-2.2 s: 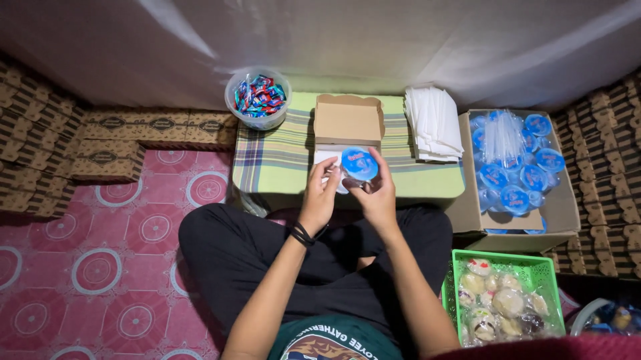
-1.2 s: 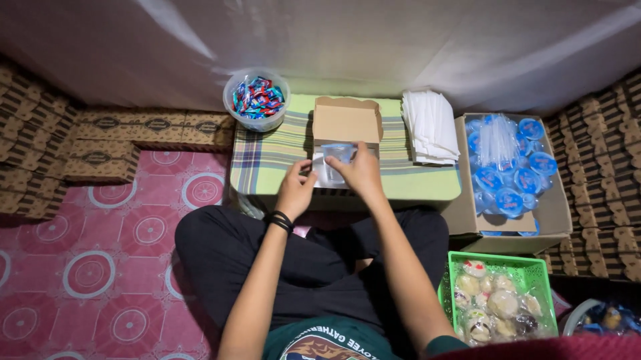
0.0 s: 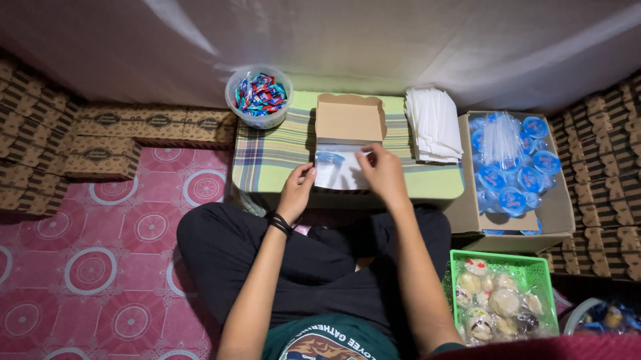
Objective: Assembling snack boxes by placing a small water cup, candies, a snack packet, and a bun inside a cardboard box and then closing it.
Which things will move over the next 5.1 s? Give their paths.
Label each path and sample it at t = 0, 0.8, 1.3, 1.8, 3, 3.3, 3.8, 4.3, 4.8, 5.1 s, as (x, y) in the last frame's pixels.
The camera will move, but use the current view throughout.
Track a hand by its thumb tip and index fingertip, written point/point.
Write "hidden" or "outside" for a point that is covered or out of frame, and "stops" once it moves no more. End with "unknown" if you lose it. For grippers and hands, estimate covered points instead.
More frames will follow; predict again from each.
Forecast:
blue wrapped candy: hidden hidden hidden hidden (291, 118) (303, 146) (337, 155) (339, 152) (330, 149) (329, 149)
left hand: (315, 171)/(313, 165) (317, 163)/(314, 151) (265, 110)/(269, 106) (250, 95)/(250, 94) (285, 124)/(282, 120) (299, 151)/(296, 150) (337, 175)/(337, 172) (336, 184)/(327, 147) (337, 192)/(325, 149) (335, 193)/(321, 149)
right hand: (359, 156)/(363, 152) (380, 160)/(379, 161) (380, 160)/(379, 161) (381, 161)/(379, 162) (381, 160)/(379, 162) (378, 158)/(380, 159) (343, 161)/(344, 158) (348, 156)/(347, 149) (338, 145)/(330, 153) (332, 136)/(333, 156)

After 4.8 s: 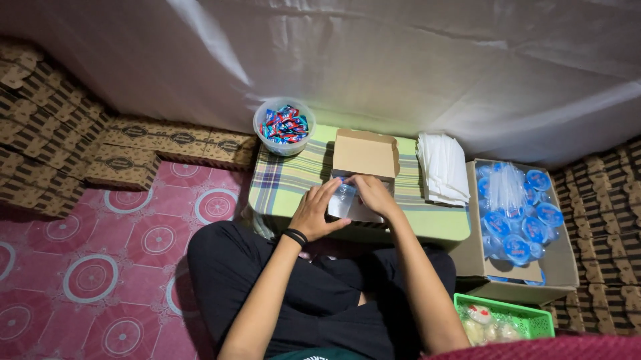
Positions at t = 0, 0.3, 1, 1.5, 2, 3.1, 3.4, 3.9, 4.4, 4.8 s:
clear thin straw: hidden hidden hidden hidden (507, 207) (372, 185) (362, 183) (360, 183) (359, 185) (366, 188)
left hand: (351, 222)/(342, 180) (348, 223)/(339, 180) (348, 224)/(337, 179) (336, 208)/(321, 171) (332, 202)/(323, 174) (328, 199)/(322, 178) (327, 198)/(323, 178) (328, 197)/(324, 180) stops
right hand: (356, 178)/(346, 185) (350, 169)/(347, 188) (361, 177)/(358, 191) (511, 207)/(510, 204) (509, 213)/(508, 216) (394, 194)/(389, 191) (379, 184)/(379, 192) (378, 188)/(378, 193) (375, 194)/(375, 196) (418, 204)/(415, 199)

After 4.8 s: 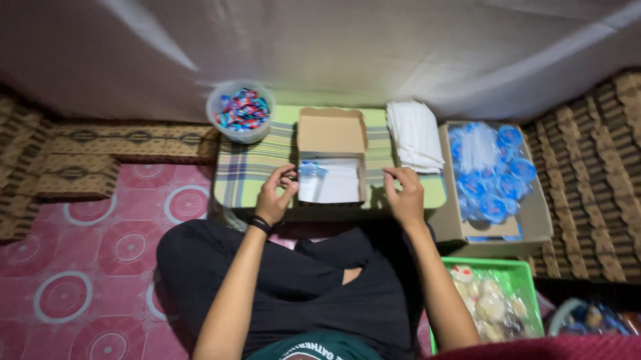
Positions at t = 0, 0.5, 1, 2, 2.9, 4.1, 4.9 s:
wrapped white bun with red topping: (462, 273) (462, 273) (474, 271) (361, 181) (342, 178) (344, 183) (350, 184)
left hand: (297, 184)/(293, 167) (299, 183)/(299, 167) (301, 181)/(301, 168) (353, 182)/(351, 157) (318, 169)/(321, 168) (332, 197)/(331, 167) (335, 197)/(349, 166)
right hand: (387, 175)/(383, 171) (521, 243)/(520, 239) (457, 269)/(476, 264) (348, 191)/(371, 170) (328, 191)/(357, 161) (354, 200)/(355, 167) (358, 191)/(352, 175)

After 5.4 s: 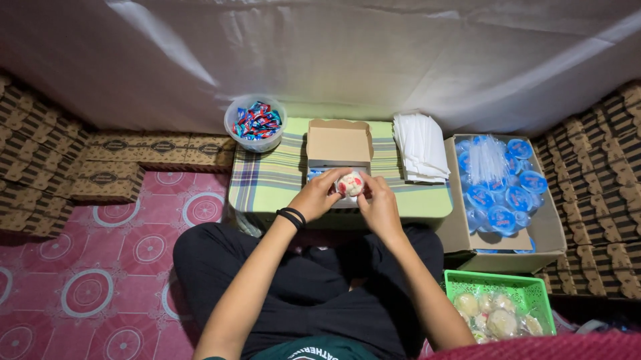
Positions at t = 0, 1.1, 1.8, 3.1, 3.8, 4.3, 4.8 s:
brown cardboard snack box: (339, 164) (339, 164) (339, 164) (342, 162) (348, 145) stops
wrapped white bun with red topping: (350, 185) (345, 199) (346, 200) (357, 177) stops
left hand: (341, 195)/(352, 170) (334, 203)/(342, 188) (330, 197)/(338, 184) (307, 183)/(307, 177) (316, 164)/(316, 159) (321, 170)/(316, 164) (316, 175)/(313, 166)
right hand: (361, 197)/(361, 173) (354, 203)/(354, 195) (359, 197)/(356, 190) (375, 189)/(375, 182) (379, 171)/(379, 166) (385, 169)/(380, 167) (567, 268)/(562, 266)

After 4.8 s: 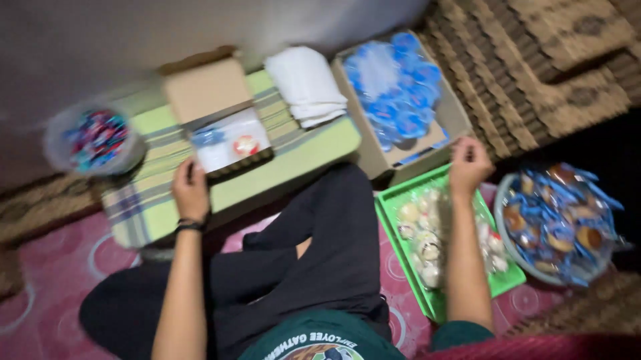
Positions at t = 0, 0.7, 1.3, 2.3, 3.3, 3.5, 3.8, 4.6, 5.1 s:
blue vanilla snack packet: hidden (548, 187) (323, 154) (222, 187) (220, 149) (228, 124) (224, 123) (223, 128) (226, 131)
left hand: (200, 167)/(194, 158) (201, 165)/(198, 158) (231, 186)/(221, 173) (192, 179)/(195, 172) (217, 155)/(206, 146) (214, 128)/(208, 122) (216, 134)/(206, 127) (224, 141)/(218, 121) (225, 143)/(221, 120)
right hand: (463, 142)/(458, 142) (543, 182)/(545, 182) (348, 152)/(351, 156) (246, 162)/(241, 161) (246, 140)/(247, 134) (252, 112)/(255, 105) (248, 114)/(249, 106) (247, 129)/(232, 113) (252, 129)/(237, 118)

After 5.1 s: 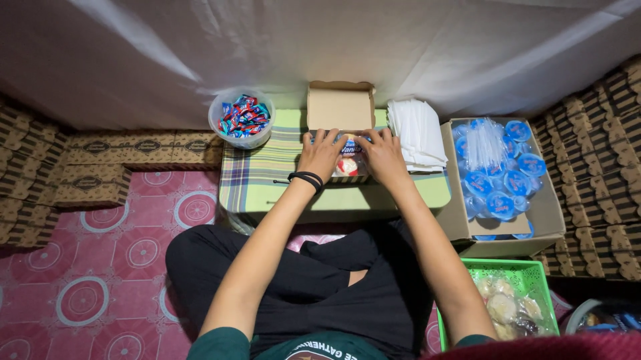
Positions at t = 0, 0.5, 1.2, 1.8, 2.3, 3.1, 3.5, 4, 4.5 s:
brown cardboard snack box: (340, 133) (340, 133) (340, 133) (341, 132) (338, 131) (342, 141) (342, 155) stops
left hand: (337, 155)/(345, 136) (336, 158)/(341, 140) (328, 149)/(319, 127) (326, 173)/(304, 148) (311, 121)/(301, 115) (311, 129)/(311, 110) (311, 149)/(315, 131) (313, 173)/(318, 154) (312, 174)/(316, 156)
right hand: (364, 154)/(357, 140) (362, 158)/(359, 142) (370, 148)/(371, 138) (351, 177)/(371, 146) (374, 131)/(383, 119) (378, 130)/(382, 110) (378, 155)/(376, 129) (373, 174)/(370, 153) (370, 178)/(368, 158)

